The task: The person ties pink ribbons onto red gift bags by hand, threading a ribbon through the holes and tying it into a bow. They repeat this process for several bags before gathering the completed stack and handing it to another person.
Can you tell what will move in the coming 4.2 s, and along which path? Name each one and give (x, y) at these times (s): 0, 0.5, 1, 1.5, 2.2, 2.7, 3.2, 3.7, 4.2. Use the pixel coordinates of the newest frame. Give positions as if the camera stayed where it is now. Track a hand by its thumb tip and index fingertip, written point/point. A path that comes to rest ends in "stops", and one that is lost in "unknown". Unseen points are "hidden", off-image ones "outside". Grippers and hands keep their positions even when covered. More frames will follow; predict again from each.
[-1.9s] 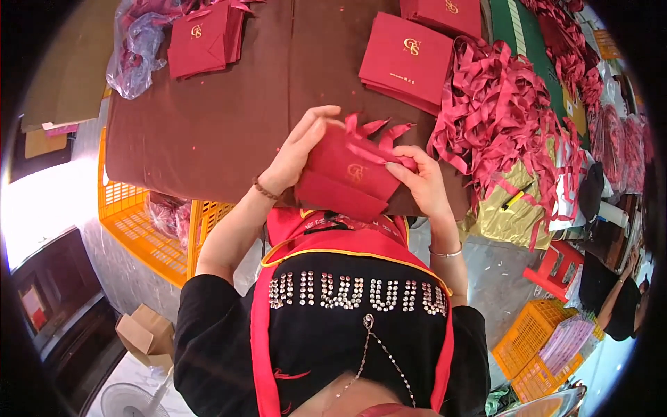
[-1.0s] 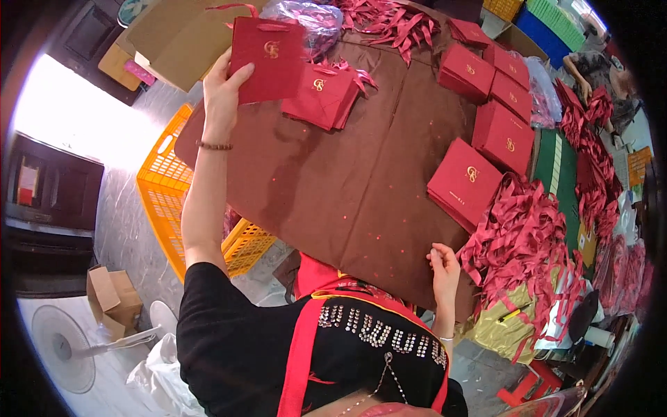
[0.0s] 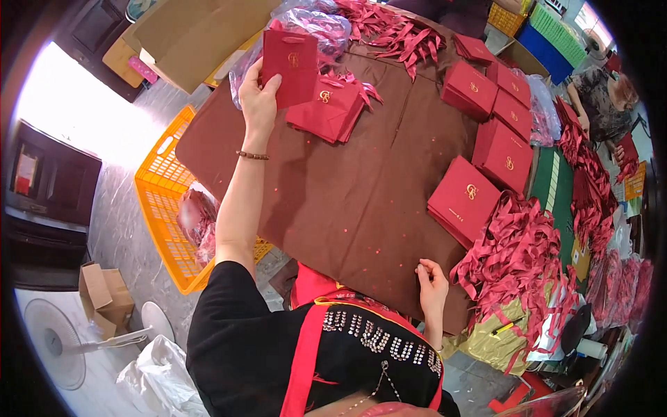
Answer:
red gift bag with ribbon handles: (290, 68) (261, 86) (314, 102) (290, 64) (254, 141) stops
small bunch of red gift bags: hidden hidden hidden hidden (329, 102) (284, 76) (325, 103) (326, 73) (318, 78)
left hand: (280, 75)/(272, 55) (255, 100)/(250, 79) (324, 114)/(330, 99) (287, 92)/(290, 78) (324, 140)/(328, 95) (295, 105)/(278, 72) (319, 134)/(332, 102) (307, 95)/(309, 79) (289, 91)/(292, 85)
right hand: (420, 268)/(421, 262) (392, 253)/(391, 245) (391, 260)/(391, 252) (391, 257)/(390, 250) (372, 253)/(370, 247) (373, 252)/(371, 246) (374, 252)/(371, 245) (372, 248)/(370, 243) (374, 228)/(370, 221)

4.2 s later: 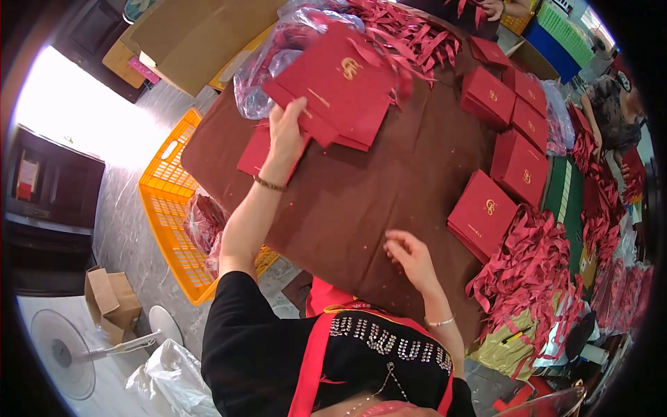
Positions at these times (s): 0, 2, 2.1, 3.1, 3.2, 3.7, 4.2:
red gift bag with ribbon handles: (267, 152) (271, 159) (266, 155) (336, 113) stops
stack of red gift bags with ribbons: (352, 130) (354, 112) (355, 112) (333, 128) (332, 125) (328, 120) (328, 120)
left hand: (303, 99)/(306, 92) (250, 155)/(246, 148) (245, 151)/(243, 144) (321, 98)/(310, 95) (319, 97)/(301, 90) (394, 170)/(392, 152) (450, 207)/(450, 184)
right hand: (392, 243)/(388, 234) (367, 111)/(381, 98) (368, 111)/(382, 97) (347, 122)/(353, 113) (360, 141)/(367, 128) (463, 275)/(462, 262) (464, 264)/(476, 244)

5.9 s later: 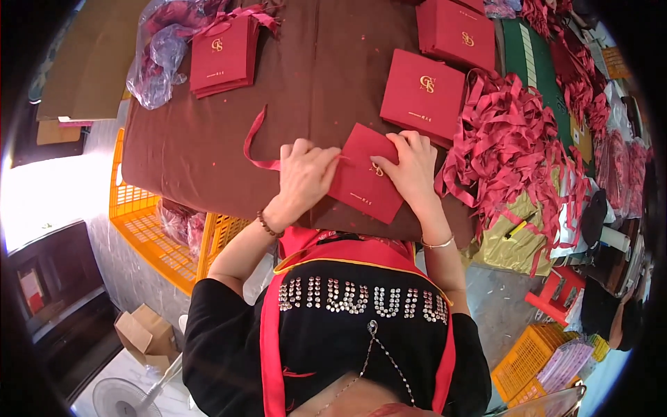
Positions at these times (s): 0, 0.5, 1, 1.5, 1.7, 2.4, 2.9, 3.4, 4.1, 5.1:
red gift bag with gold logo: (368, 173) (372, 181) (369, 193) (369, 199) (370, 199) (369, 203) (371, 208) (365, 209) (357, 208) (355, 210)
pink ribbon: (256, 154) (277, 166) (276, 168) (270, 171) (271, 164) (275, 164) (281, 163) (278, 164) (310, 186) (313, 188)
left hand: (333, 159)/(334, 150) (345, 176)/(354, 163) (344, 195)/(347, 187) (343, 190)/(340, 186) (353, 182)/(351, 178) (357, 176)/(357, 172) (360, 183)/(363, 178) (356, 169)/(358, 166) (352, 170)/(355, 168) (361, 178)/(363, 181)
right hand: (378, 160)/(391, 136) (387, 161)/(398, 151) (382, 172)/(380, 161) (380, 179)/(373, 169) (378, 181)/(370, 169) (377, 183)/(370, 170) (379, 186)/(372, 170) (374, 186)/(372, 169) (370, 186)/(370, 172) (372, 191)/(369, 177)

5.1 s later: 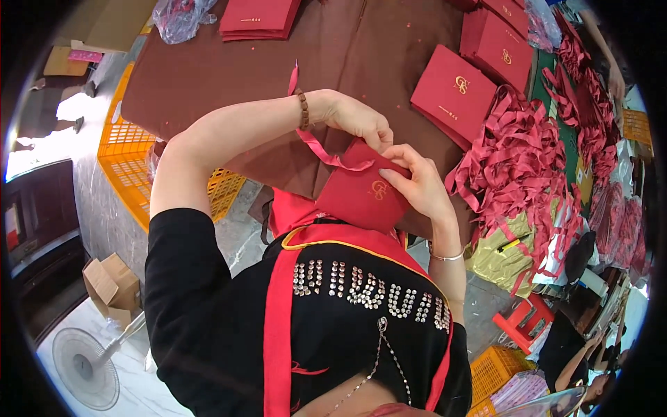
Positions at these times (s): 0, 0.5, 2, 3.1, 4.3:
red gift bag with gold logo: (364, 188) (362, 188) (368, 185) (381, 192) (384, 194)
pink ribbon: (324, 156) (326, 159) (342, 143) (329, 153) (338, 153)
left hand: (376, 157)/(376, 161) (387, 149)/(378, 153) (376, 94)/(372, 94) (382, 176)/(385, 172) (395, 183)/(390, 183)
right hand: (385, 172)/(385, 157) (380, 174)/(380, 159) (384, 167)/(386, 153) (411, 188)/(417, 172) (403, 189)/(409, 183)

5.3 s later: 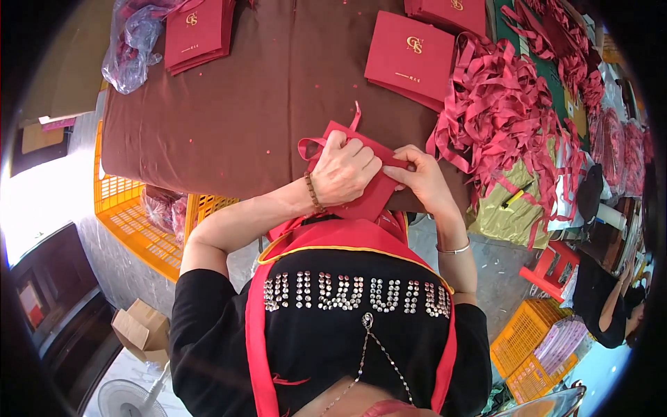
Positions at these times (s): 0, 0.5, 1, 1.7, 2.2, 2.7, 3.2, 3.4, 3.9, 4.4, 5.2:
red gift bag with gold logo: (367, 179) (368, 181) (349, 184) (346, 186) (338, 187) (345, 188) (340, 180) (334, 184) (349, 153) (353, 134) (347, 146)
pink ribbon: (306, 147) (304, 149) (364, 162) (333, 162) (312, 162) (372, 164) (333, 169) (322, 163) (383, 123) (334, 77) (328, 86)
left hand: (365, 170)/(367, 168) (369, 174)/(368, 173) (369, 159)/(371, 144) (369, 161)/(366, 154) (369, 156)/(360, 154) (378, 157)/(368, 154) (359, 125)/(356, 126) (379, 130)/(377, 126) (352, 32)/(350, 6) (325, 105)/(320, 90) (399, 208)/(438, 206)
right hand: (385, 171)/(388, 169) (389, 170)/(389, 168) (383, 171)/(382, 165) (374, 174)/(383, 164) (367, 168)/(376, 163) (372, 174)/(380, 168) (367, 174)/(376, 168) (357, 175)/(364, 162) (384, 156)/(398, 135) (408, 142)/(417, 122) (400, 196)/(407, 190)

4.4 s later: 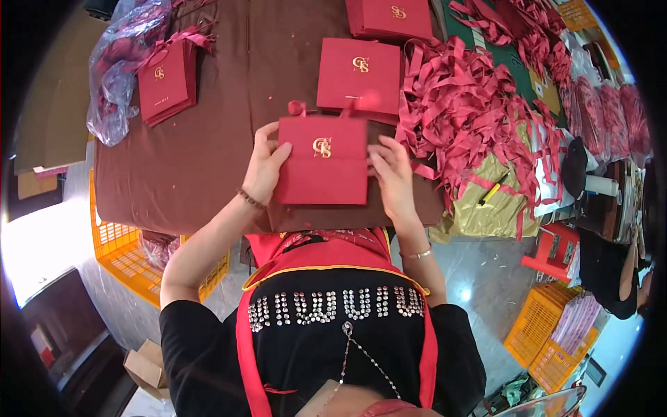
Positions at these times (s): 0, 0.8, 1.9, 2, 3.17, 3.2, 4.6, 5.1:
red gift bag with gold logo: (322, 161) (320, 172) (320, 172) (311, 182) (332, 197) stops
pink ribbon: (299, 107) (295, 117) (295, 117) (289, 122) (307, 129) (307, 129) (319, 125) (320, 125)
pink ribbon: hidden (369, 164) (242, 201) (254, 211) (239, 208) (239, 208) (253, 201) (248, 206)
left hand: (286, 139)/(281, 126) (365, 226)/(397, 219) (195, 195)/(195, 179) (209, 194)/(207, 176) (281, 183)/(278, 182) (281, 183)/(278, 183) (294, 183)/(293, 184) (292, 179)/(288, 179)
right hand: (370, 160)/(378, 138) (365, 214)/(371, 207) (328, 199)/(318, 177) (296, 172)/(288, 154) (298, 176)/(292, 165) (298, 176)/(293, 165) (311, 181)/(306, 172) (312, 175)/(305, 168)

